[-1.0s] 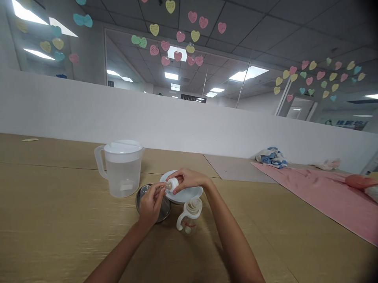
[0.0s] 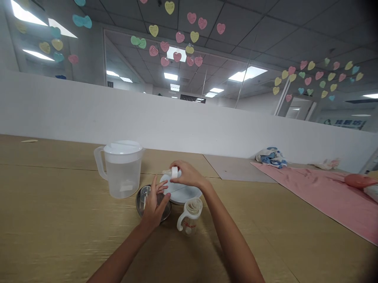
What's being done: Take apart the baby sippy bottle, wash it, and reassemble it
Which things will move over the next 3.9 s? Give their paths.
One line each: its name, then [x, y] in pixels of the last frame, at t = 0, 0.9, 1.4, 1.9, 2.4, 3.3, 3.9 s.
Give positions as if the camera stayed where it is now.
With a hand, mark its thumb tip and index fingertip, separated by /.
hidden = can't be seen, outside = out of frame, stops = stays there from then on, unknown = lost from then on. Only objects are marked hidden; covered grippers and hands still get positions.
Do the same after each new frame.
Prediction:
white collar with nipple: [174, 172] [183, 192] [180, 192] [181, 194] [180, 191] [181, 196] [177, 193]
clear baby bottle with white handles: [191, 215] [181, 209] [178, 205] [178, 207] [178, 203] [177, 208] [175, 206]
left hand: [168, 193]/[161, 176] [179, 215]/[182, 195] [178, 211]/[178, 192] [178, 211]/[177, 189] [179, 213]/[177, 191] [176, 214]/[176, 193] [176, 213]/[175, 194]
right hand: [172, 181]/[170, 170] [183, 201]/[181, 186] [183, 197]/[175, 190] [181, 190]/[179, 185] [182, 200]/[183, 188] [184, 199]/[183, 191] [185, 198]/[185, 193]

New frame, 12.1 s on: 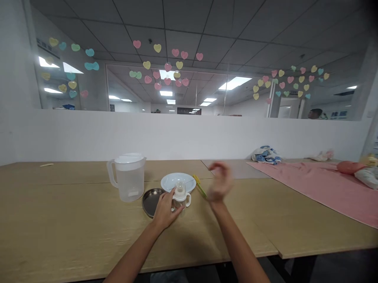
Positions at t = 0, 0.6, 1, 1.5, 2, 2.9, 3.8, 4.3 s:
white collar with nipple: [180, 190] [180, 190] [180, 190] [179, 189] [178, 189] [179, 189] [199, 178] [199, 177]
clear dome bottle cap: [180, 187] [181, 185] [197, 178] [191, 184] hidden hidden hidden hidden

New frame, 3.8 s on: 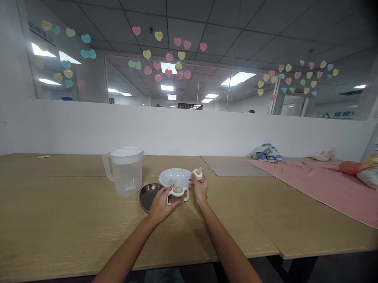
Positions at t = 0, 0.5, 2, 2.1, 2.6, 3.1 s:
white collar with nipple: [198, 174] [198, 173] [187, 176] [188, 176] [187, 176] hidden
right hand: [193, 173]/[199, 173] [195, 174]/[197, 174] [186, 181]/[186, 172] stops

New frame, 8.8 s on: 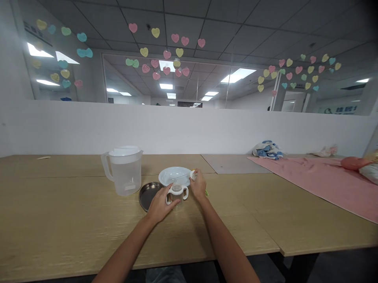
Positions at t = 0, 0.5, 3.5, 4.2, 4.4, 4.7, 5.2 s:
translucent lidded pitcher: [125, 171] [125, 171] [136, 164] [139, 165] [140, 166] [143, 167] [144, 168]
left hand: [178, 199]/[173, 184] [178, 199]/[174, 184] [142, 182]/[119, 171] [140, 182]/[122, 171] [140, 182]/[123, 171] [141, 183]/[127, 170] [142, 183]/[129, 170]
right hand: [192, 178]/[193, 173] [197, 181]/[191, 172] [185, 177]/[186, 177] [187, 176]/[186, 178] [188, 175]/[186, 180] [184, 179]/[184, 186] [177, 186]/[182, 183]

